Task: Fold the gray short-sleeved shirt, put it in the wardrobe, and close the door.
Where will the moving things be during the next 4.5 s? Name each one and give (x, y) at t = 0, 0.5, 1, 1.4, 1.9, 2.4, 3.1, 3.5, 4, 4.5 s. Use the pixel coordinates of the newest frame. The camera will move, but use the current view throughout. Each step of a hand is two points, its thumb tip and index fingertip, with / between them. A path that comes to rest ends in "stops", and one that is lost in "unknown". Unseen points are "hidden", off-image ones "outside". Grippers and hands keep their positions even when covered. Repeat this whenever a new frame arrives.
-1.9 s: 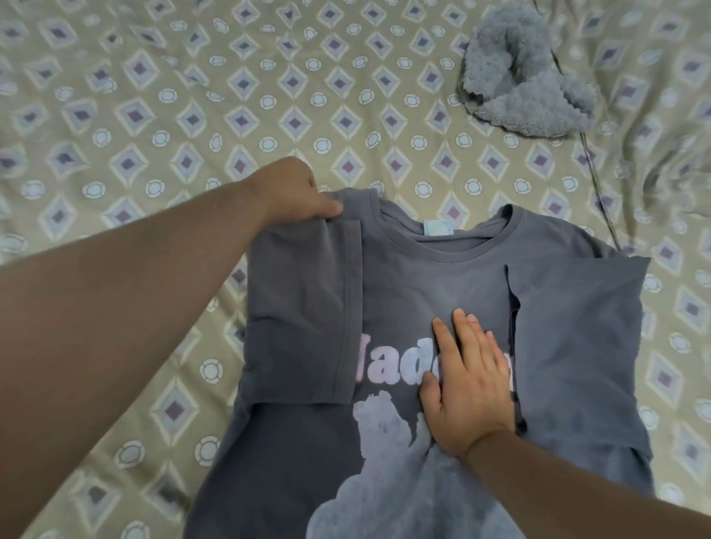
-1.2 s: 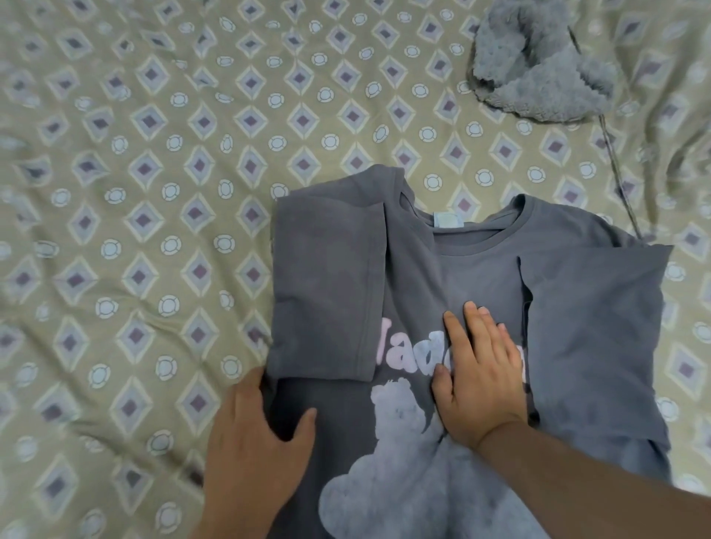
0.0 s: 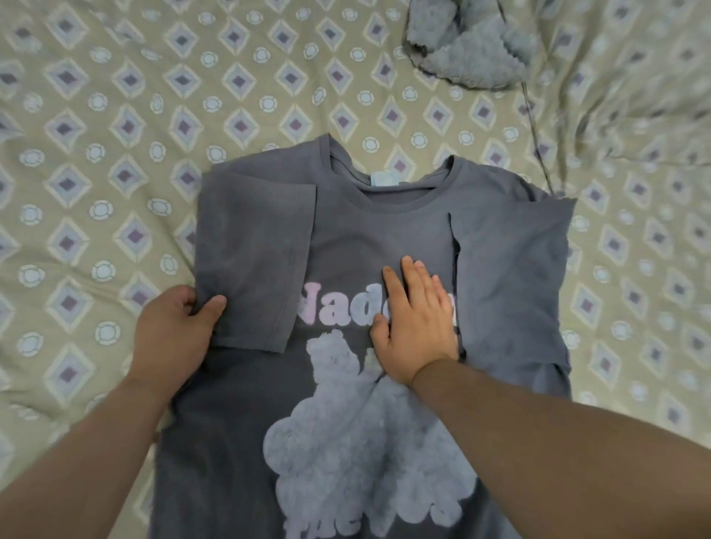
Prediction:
gray short-sleeved shirt: (372, 361) (369, 386) (377, 411) (378, 441) (389, 459) outside outside outside (390, 495) (386, 425)
left hand: (219, 294)/(209, 314) (215, 294)/(198, 312) (208, 323)/(201, 346) outside outside outside outside outside (94, 431)/(106, 410) (122, 406)/(134, 415)
right hand: (380, 315)/(390, 271) (380, 314)/(391, 271) (428, 378)/(424, 356) outside outside outside outside outside (649, 410)/(624, 398) (585, 378)/(584, 362)

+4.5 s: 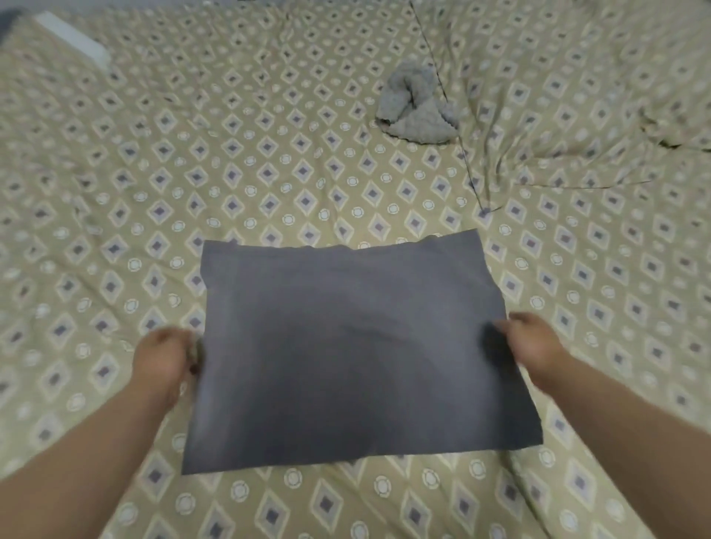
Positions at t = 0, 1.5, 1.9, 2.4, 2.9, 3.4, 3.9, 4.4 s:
gray short-sleeved shirt: (355, 353) outside (355, 503) (360, 424) (330, 424) (301, 430) (263, 421) (271, 422)
left hand: (191, 334)/(197, 341) (39, 435)/(39, 388) (173, 354)/(199, 349) (307, 469)/(281, 410) (319, 460)/(289, 425) (319, 378)/(327, 363) (190, 388)/(193, 397) (185, 470)/(178, 492)
right hand: (492, 323)/(501, 320) outside (518, 387)/(505, 374) (498, 428)/(516, 421) (438, 427)/(429, 371) (319, 470)/(325, 466) (218, 494)/(226, 468) (342, 475)/(339, 479)

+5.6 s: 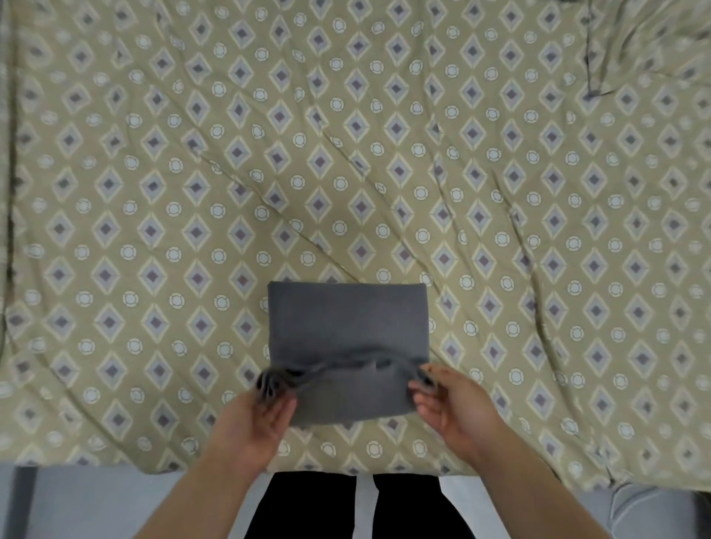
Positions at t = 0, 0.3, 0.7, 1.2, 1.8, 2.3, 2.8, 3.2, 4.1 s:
gray short-sleeved shirt: (348, 353) (348, 347) (348, 330) (349, 337) (468, 338) hidden hidden hidden hidden
left hand: (267, 389)/(277, 379) (279, 349)/(276, 362) (277, 296)/(279, 314) (295, 339)/(293, 332) (283, 341)/(324, 291) unknown
right hand: (431, 376)/(419, 370) (413, 338)/(413, 355) (425, 295)/(424, 320) (407, 331)/(408, 325) (671, 328)/(626, 286) unknown

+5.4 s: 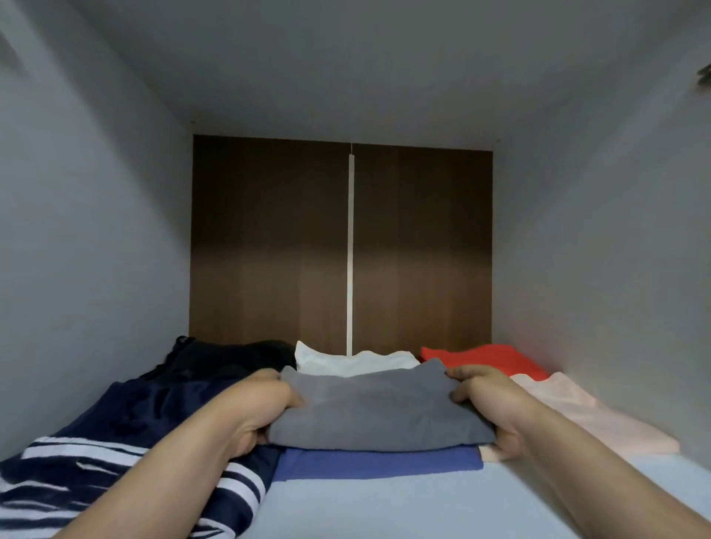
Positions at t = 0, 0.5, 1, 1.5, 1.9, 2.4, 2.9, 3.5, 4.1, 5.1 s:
gray short-sleeved shirt: (375, 411) (374, 422) (373, 425) (369, 425) (369, 422) (379, 426) stops
left hand: (299, 406)/(300, 393) (367, 413)/(330, 390) (348, 389)/(342, 347) (358, 421)/(337, 393) (337, 401)/(325, 422) outside/(447, 533) unknown
right hand: (457, 408)/(433, 388) (405, 409)/(406, 384) (407, 400)/(399, 378) (405, 412)/(399, 392) (440, 417)/(426, 422) outside/(613, 516) unknown

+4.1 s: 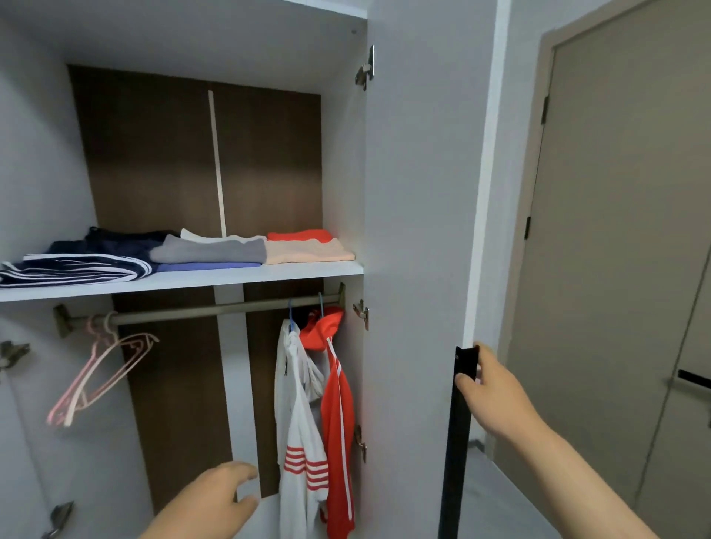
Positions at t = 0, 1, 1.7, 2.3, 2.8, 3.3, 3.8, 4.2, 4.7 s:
white wardrobe door with black handle: (424, 278) (344, 232) (347, 253) (350, 259) (336, 255) (328, 244) (334, 239) (337, 225) (341, 213)
plain white wardrobe door: (18, 467) (18, 467) outside outside (32, 285) (72, 266) (85, 251) (93, 234) (95, 220)
left hand: (268, 481)/(270, 449) outside outside outside (112, 408)/(27, 367) (179, 369)/(114, 338) (191, 362)/(131, 328) (155, 338)/(138, 305) (155, 343)/(143, 315)
right hand: (463, 376)/(462, 351) (291, 381)/(306, 394) (248, 370)/(255, 379) (234, 363)/(242, 372) (225, 361)/(230, 368) (220, 354)/(222, 362) (222, 351)/(223, 359) (250, 316)/(259, 282) (258, 316)/(267, 291)

